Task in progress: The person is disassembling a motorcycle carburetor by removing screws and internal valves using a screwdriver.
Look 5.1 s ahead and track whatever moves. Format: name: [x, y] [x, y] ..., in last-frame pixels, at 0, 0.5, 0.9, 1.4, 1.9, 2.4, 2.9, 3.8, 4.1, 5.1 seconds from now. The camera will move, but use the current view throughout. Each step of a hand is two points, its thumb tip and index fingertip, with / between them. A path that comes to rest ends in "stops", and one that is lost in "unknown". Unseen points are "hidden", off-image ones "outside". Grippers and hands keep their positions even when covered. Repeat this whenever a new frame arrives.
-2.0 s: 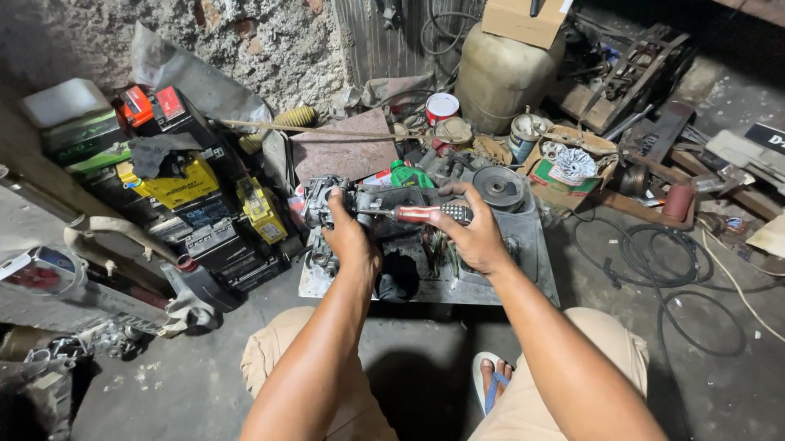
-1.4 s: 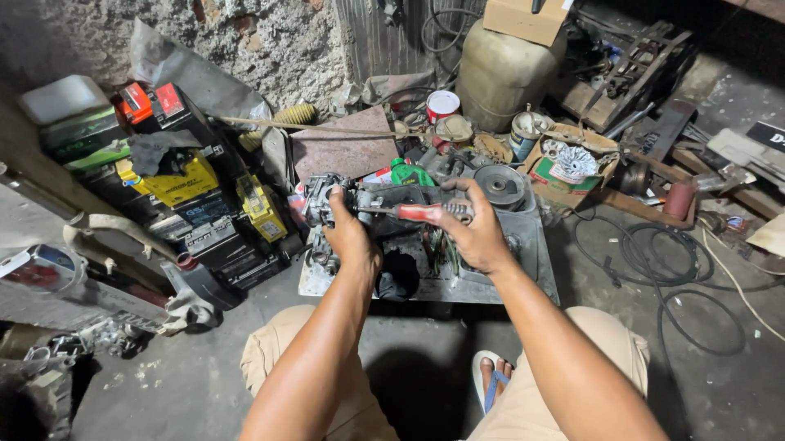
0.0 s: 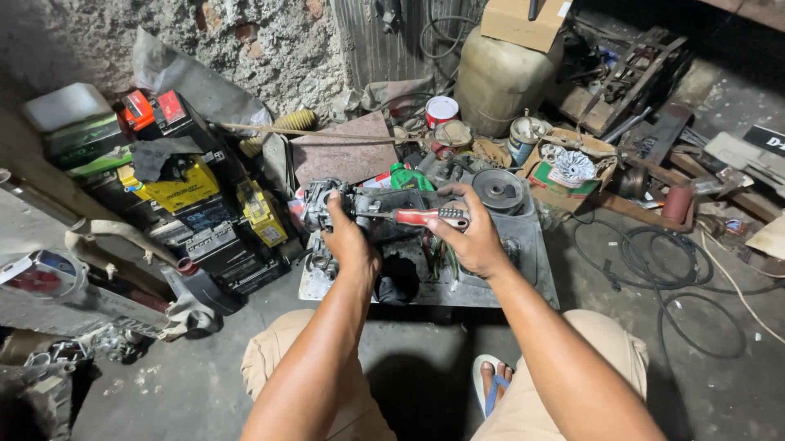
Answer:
right hand: [432, 222]/[442, 194] [453, 198]/[440, 202] [443, 205]/[434, 199] [432, 221]/[440, 196] [451, 203]/[439, 204] [429, 224]/[439, 195] [446, 203]/[436, 202] [435, 216]/[439, 196] [432, 219]/[442, 193] [448, 198]/[440, 194]

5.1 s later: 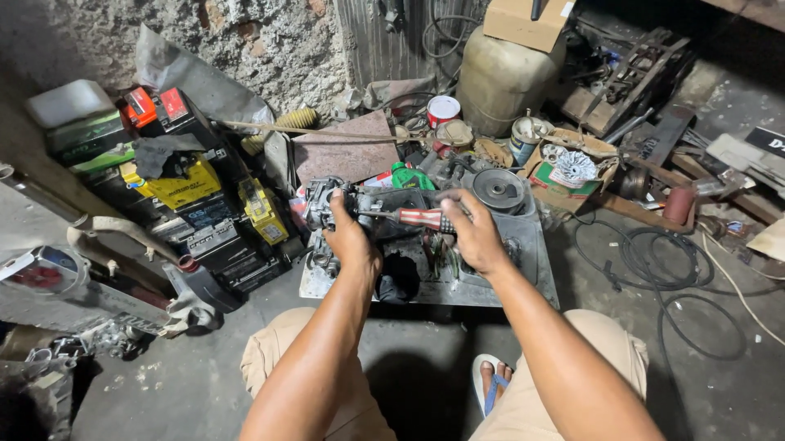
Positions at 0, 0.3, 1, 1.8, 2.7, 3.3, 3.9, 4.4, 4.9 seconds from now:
right hand: [449, 200]/[440, 196] [449, 202]/[440, 202] [453, 201]/[440, 202] [435, 211]/[441, 193] [448, 203]/[437, 207] [440, 208]/[442, 194] [437, 213]/[444, 193] [445, 201]/[443, 199] [441, 204]/[439, 196]

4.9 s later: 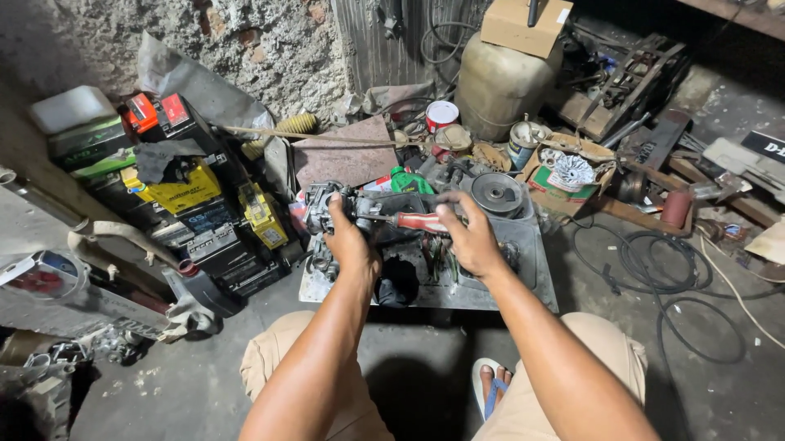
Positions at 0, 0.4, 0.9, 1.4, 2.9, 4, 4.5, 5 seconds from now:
right hand: [441, 206]/[439, 197] [443, 210]/[442, 203] [441, 208]/[438, 203] [446, 210]/[435, 209] [451, 205]/[438, 208] [431, 221]/[441, 194] [426, 226]/[436, 202] [440, 211]/[441, 202]

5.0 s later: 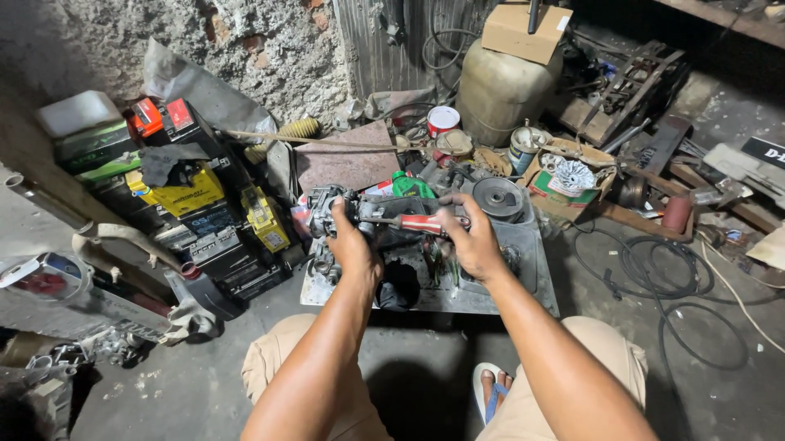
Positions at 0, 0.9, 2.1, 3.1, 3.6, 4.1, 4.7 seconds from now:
right hand: [440, 212]/[442, 202] [441, 210]/[438, 208] [427, 226]/[436, 200] [435, 217]/[440, 198] [445, 209]/[435, 206] [450, 207]/[435, 210] [432, 221]/[438, 197]

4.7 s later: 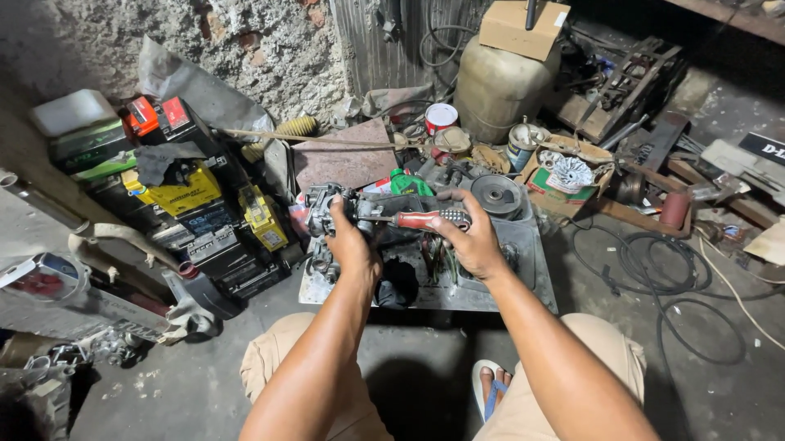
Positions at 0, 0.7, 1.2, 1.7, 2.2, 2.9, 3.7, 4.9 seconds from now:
grey metal carburetor: [351, 213] [349, 212] [351, 213] [352, 211] [354, 213] [353, 214] [355, 216] [380, 208]
screwdriver with stars-and-stripes handle: [416, 220] [416, 221] [416, 219] [418, 218] [418, 221] [419, 219] [444, 191] [411, 200]
left hand: [335, 186]/[337, 221] [334, 186]/[336, 218] [335, 186]/[337, 221] [337, 187]/[338, 220] [338, 185]/[340, 215] [337, 183]/[337, 219] [339, 182]/[341, 217] [390, 191]/[376, 217]
right hand: [431, 219]/[438, 195] [436, 216]/[437, 200] [435, 215]/[441, 196] [440, 211]/[442, 197] [446, 211]/[439, 206] [432, 222]/[435, 206] [459, 196]/[455, 191] [408, 222]/[414, 219]

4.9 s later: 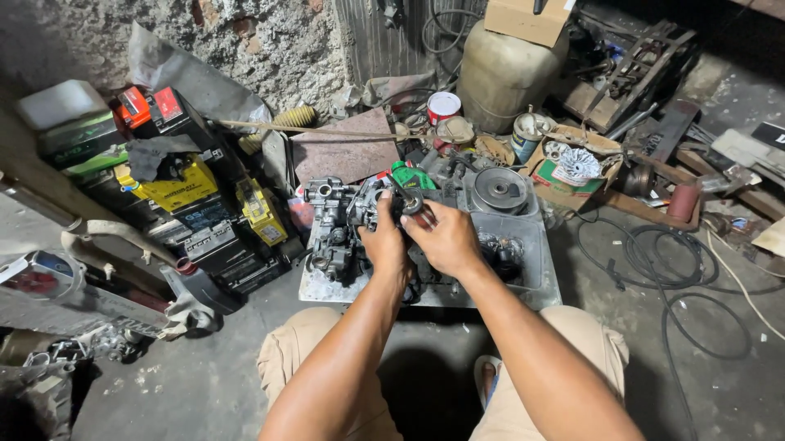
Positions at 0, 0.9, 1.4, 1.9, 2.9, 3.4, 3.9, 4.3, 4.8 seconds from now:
grey metal carburetor: [378, 208] [382, 208] [407, 211] [426, 214] [417, 212] [416, 212] [397, 206] [373, 209] [378, 207]
screwdriver with stars-and-stripes handle: [410, 201] [425, 199] [455, 199] [516, 198] [499, 209] [497, 190] [449, 189] [411, 195] [424, 190]
left hand: [388, 191]/[374, 216] [391, 184]/[380, 208] [415, 183]/[391, 217] [431, 190]/[407, 220] [418, 187]/[396, 216] [422, 182]/[393, 216] [394, 182]/[382, 205] [365, 188]/[362, 203] [371, 188]/[354, 211]
right hand: [406, 224]/[413, 221] [412, 216]/[425, 223] [445, 207]/[450, 214] [501, 207]/[507, 215] [489, 222]/[495, 224] [479, 198]/[483, 200] [426, 198]/[435, 199] [394, 206]/[403, 217] [395, 216]/[412, 205]

